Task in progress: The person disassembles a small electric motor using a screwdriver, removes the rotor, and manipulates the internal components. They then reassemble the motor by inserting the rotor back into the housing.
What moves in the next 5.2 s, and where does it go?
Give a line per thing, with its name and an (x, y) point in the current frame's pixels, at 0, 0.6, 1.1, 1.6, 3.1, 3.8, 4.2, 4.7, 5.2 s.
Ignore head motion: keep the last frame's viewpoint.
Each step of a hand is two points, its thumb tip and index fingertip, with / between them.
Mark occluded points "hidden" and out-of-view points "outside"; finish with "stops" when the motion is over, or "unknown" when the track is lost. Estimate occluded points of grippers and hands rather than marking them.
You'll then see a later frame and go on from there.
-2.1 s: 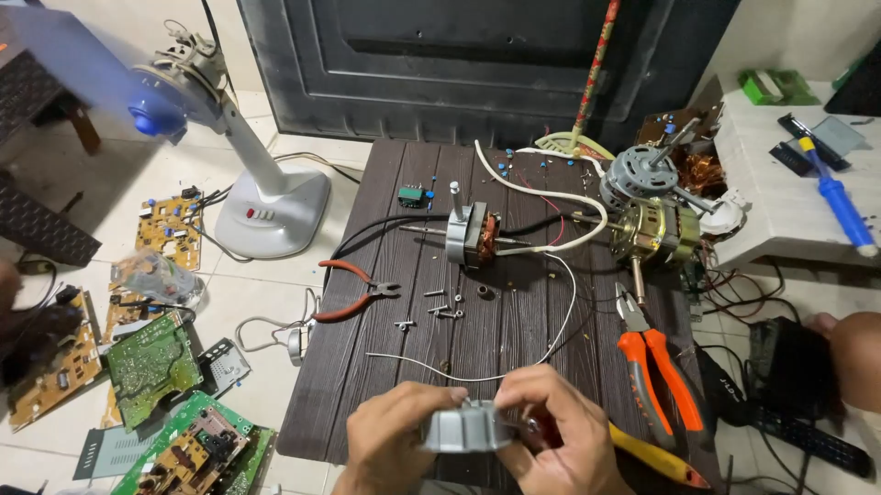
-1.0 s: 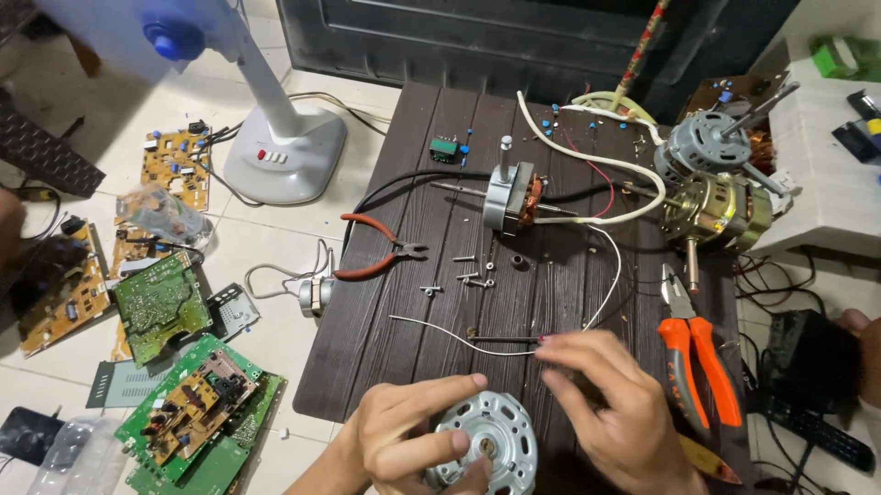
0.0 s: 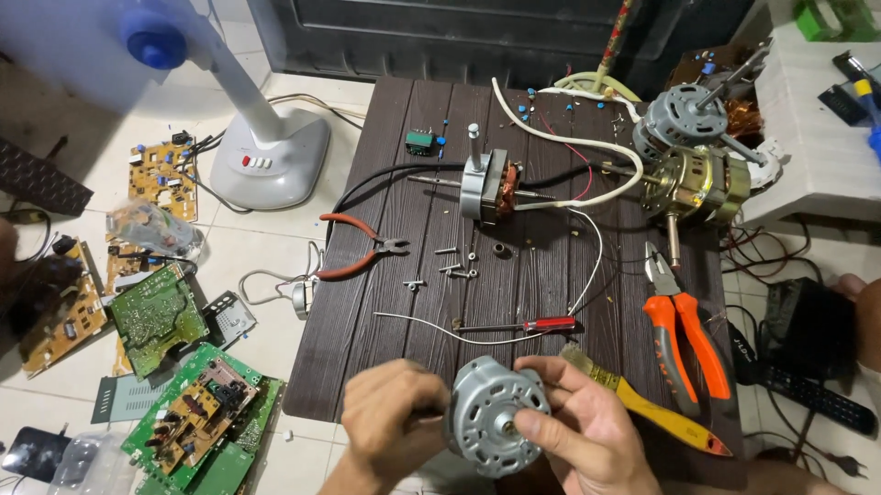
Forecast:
silver vented motor end cover: (498, 418) (502, 363) (455, 333) stops
red-handled screwdriver: (531, 325) (531, 325) (542, 325) (605, 371) (521, 379) (551, 389) (544, 384) (554, 383) (501, 369)
left hand: (449, 383)/(442, 405) (495, 403)/(497, 374) (455, 357)/(454, 342) (456, 359)/(458, 340) (469, 358)/(462, 358) (467, 357)/(460, 356) (472, 358)/(465, 352) (467, 355)/(459, 352) (469, 356)/(461, 343)
right hand: (523, 420)/(516, 367) (522, 376)/(536, 328) (536, 338)/(538, 312) (582, 370)/(572, 346) (532, 399)/(528, 372) (544, 386)/(533, 368) (536, 393)/(533, 363) (548, 384)/(540, 363) (518, 386)/(509, 372)

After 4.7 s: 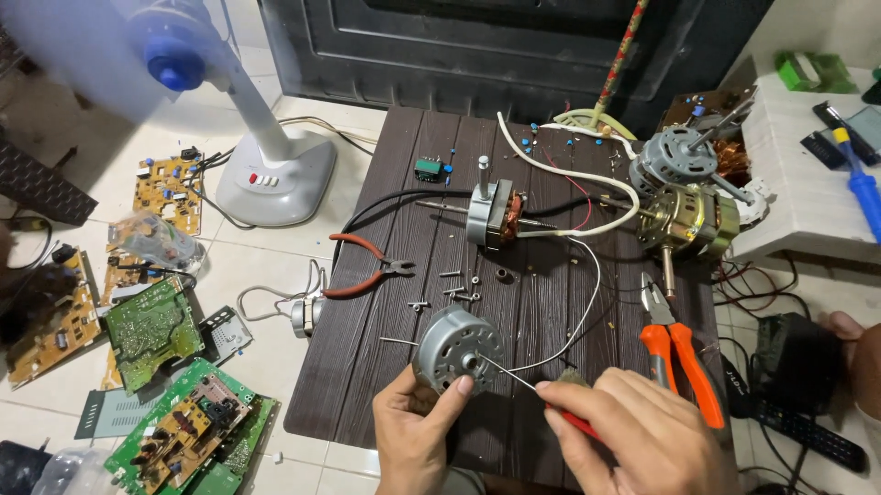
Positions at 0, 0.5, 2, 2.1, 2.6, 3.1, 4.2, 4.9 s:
silver vented motor end cover: (457, 353) (458, 353) (466, 354) (461, 353) (461, 356) (465, 359) (473, 362) (480, 370)
red-handled screwdriver: (557, 406) (507, 391) (500, 322) (497, 324) (507, 332) (541, 416) (548, 379) (549, 347)
left hand: (469, 378)/(461, 374) (472, 379)/(463, 365) (470, 372)/(467, 358) (466, 367)/(463, 351) (466, 364)/(466, 362) (473, 365)/(471, 363) (487, 374)/(481, 383) (495, 385)/(485, 395)
right hand: (552, 407)/(545, 386) (523, 408)/(514, 394) (505, 377)/(502, 336) (527, 371)/(501, 338) (491, 391)/(506, 340) (552, 414)/(541, 391) (518, 385)/(514, 373) (522, 359)/(514, 357)

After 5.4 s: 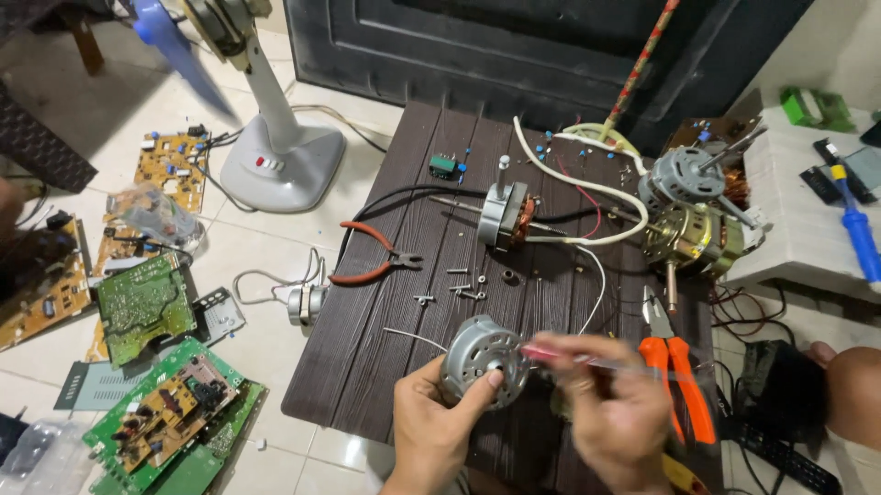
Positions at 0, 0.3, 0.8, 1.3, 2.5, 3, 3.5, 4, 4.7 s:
silver vented motor end cover: (483, 360) (487, 360) (479, 361) (477, 358) (478, 364) (574, 266) (568, 245) (565, 259) (558, 259)
red-handled screwdriver: (571, 359) (574, 370) (534, 380) (528, 385) (593, 319) (604, 350) stops
left hand: (497, 373)/(488, 382) (513, 381)/(500, 373) (514, 386)/(497, 387) (505, 382)/(494, 384) (467, 362)/(470, 351) (588, 292)/(575, 253) (550, 260)/(550, 232) (549, 267)/(545, 240) (546, 262)/(538, 232)
right hand: (555, 359)/(554, 345) (539, 380)/(535, 351) (509, 381)/(504, 366) (499, 385)/(498, 369) (591, 348)/(600, 316) (550, 340)/(588, 203) (531, 285)/(598, 214) (525, 298)/(595, 228) (533, 311)/(577, 235)

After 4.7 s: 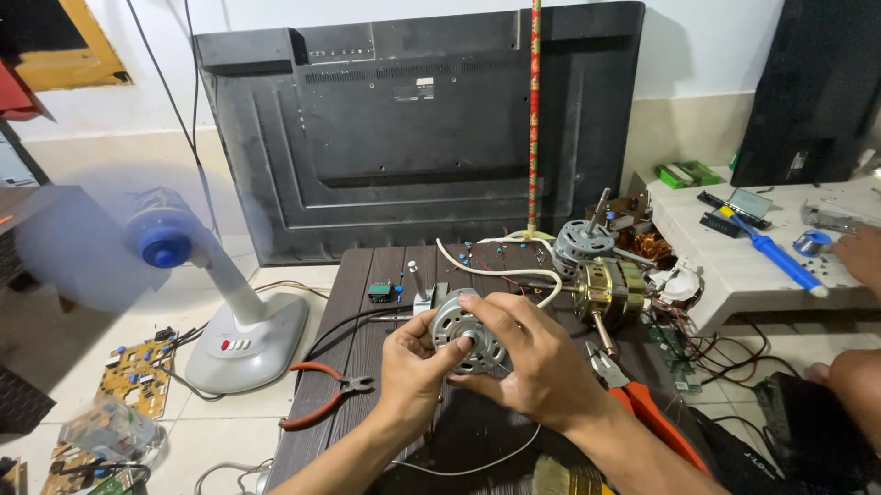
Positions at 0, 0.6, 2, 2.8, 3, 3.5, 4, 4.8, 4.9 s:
silver vented motor end cover: (471, 331) (514, 291) (498, 317) (481, 321) (487, 315) stops
silver motor end cover with pivot pin: (421, 302) (421, 302) (440, 323) (431, 326) (431, 324) (431, 326) (432, 328) stops
metal rotor with shaft: hidden hidden (488, 316) (514, 322) hidden hidden hidden hidden hidden
left hand: (470, 340)/(458, 318) (443, 319)/(430, 276) (468, 362)/(422, 276) (472, 371)/(446, 290) (474, 369)/(449, 294) (472, 366)/(448, 301) (471, 368)/(448, 306) (474, 384)/(451, 300) (475, 381)/(454, 304)
right hand: (453, 382)/(466, 300) (496, 333)/(525, 255) (522, 337)/(496, 288) (478, 372)/(482, 288) (476, 360)/(487, 282) stops

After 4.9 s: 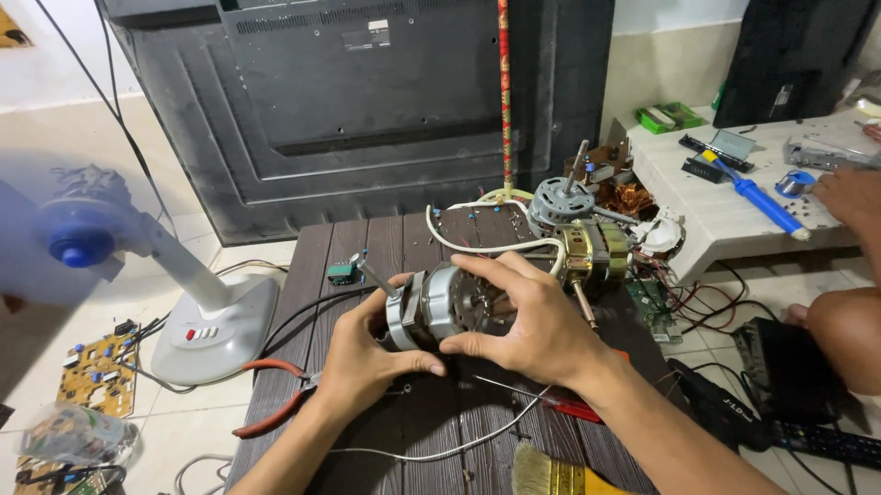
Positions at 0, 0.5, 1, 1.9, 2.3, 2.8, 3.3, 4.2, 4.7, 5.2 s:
silver vented motor end cover: (456, 304) (456, 307) (454, 305) (462, 308) (479, 336) (475, 347) (484, 351) stops
silver motor end cover with pivot pin: (401, 316) (401, 315) (401, 313) (389, 314) (365, 302) (367, 303) (380, 307) (356, 300) (332, 280) (358, 288)
copper-wound stator with wires: (420, 311) (419, 311) (421, 308) (422, 307) (399, 293) (402, 292) (413, 300) (444, 275) (458, 262) (457, 285)
metal rotor with shaft: hidden hidden hidden (435, 313) (423, 291) (423, 291) (436, 301) (377, 300) (360, 277) (380, 287)
left hand: (446, 369)/(420, 282) (445, 367)/(416, 283) (444, 366)/(412, 279) (430, 358)/(405, 277) (412, 337)/(378, 273) (413, 333)/(372, 270) (422, 359)/(386, 258) (394, 346)/(362, 252) (376, 313)/(323, 233) (399, 335)/(344, 240)
right hand: (444, 351)/(453, 258) (443, 351)/(456, 260) (448, 352)/(450, 260) (470, 352)/(458, 271) (490, 384)/(461, 308) (490, 385)/(460, 319) (429, 347)/(422, 274) (433, 321)/(434, 264) (436, 304)/(456, 250) (417, 326)/(417, 245)

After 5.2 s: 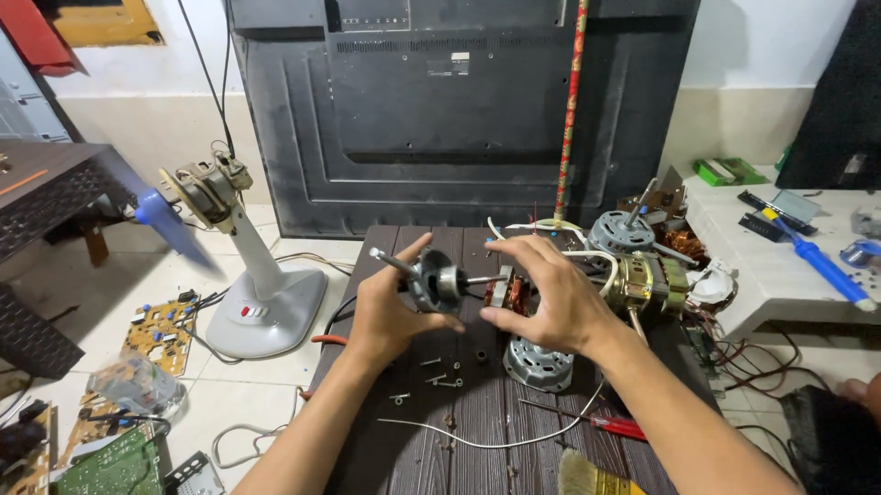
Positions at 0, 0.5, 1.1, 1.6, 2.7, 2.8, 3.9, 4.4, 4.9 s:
red-handled screwdriver: (600, 422) (600, 422) (600, 422) (600, 422) (615, 457) (619, 465) (537, 487) outside outside
silver motor end cover with pivot pin: (431, 281) (402, 273) (356, 309) (402, 431) (409, 454) (411, 454) (453, 475) (460, 451) (460, 450)
metal rotor with shaft: (452, 282) (499, 280) (461, 322) stops
left hand: (459, 330)/(426, 236) (427, 310)/(408, 222) (362, 314)/(356, 279) (359, 425)/(382, 372) (420, 473)/(408, 398) (420, 469)/(408, 400) (440, 489)/(439, 408) (449, 466)/(396, 437) outside/(451, 424)
right hand: (483, 320)/(489, 250) (491, 304)/(504, 269) (462, 342)/(475, 309) (517, 247)/(508, 235) (617, 468)/(602, 445) (598, 475)/(590, 454) (490, 485)/(485, 463) (481, 491)/(496, 463) outside/(485, 464)

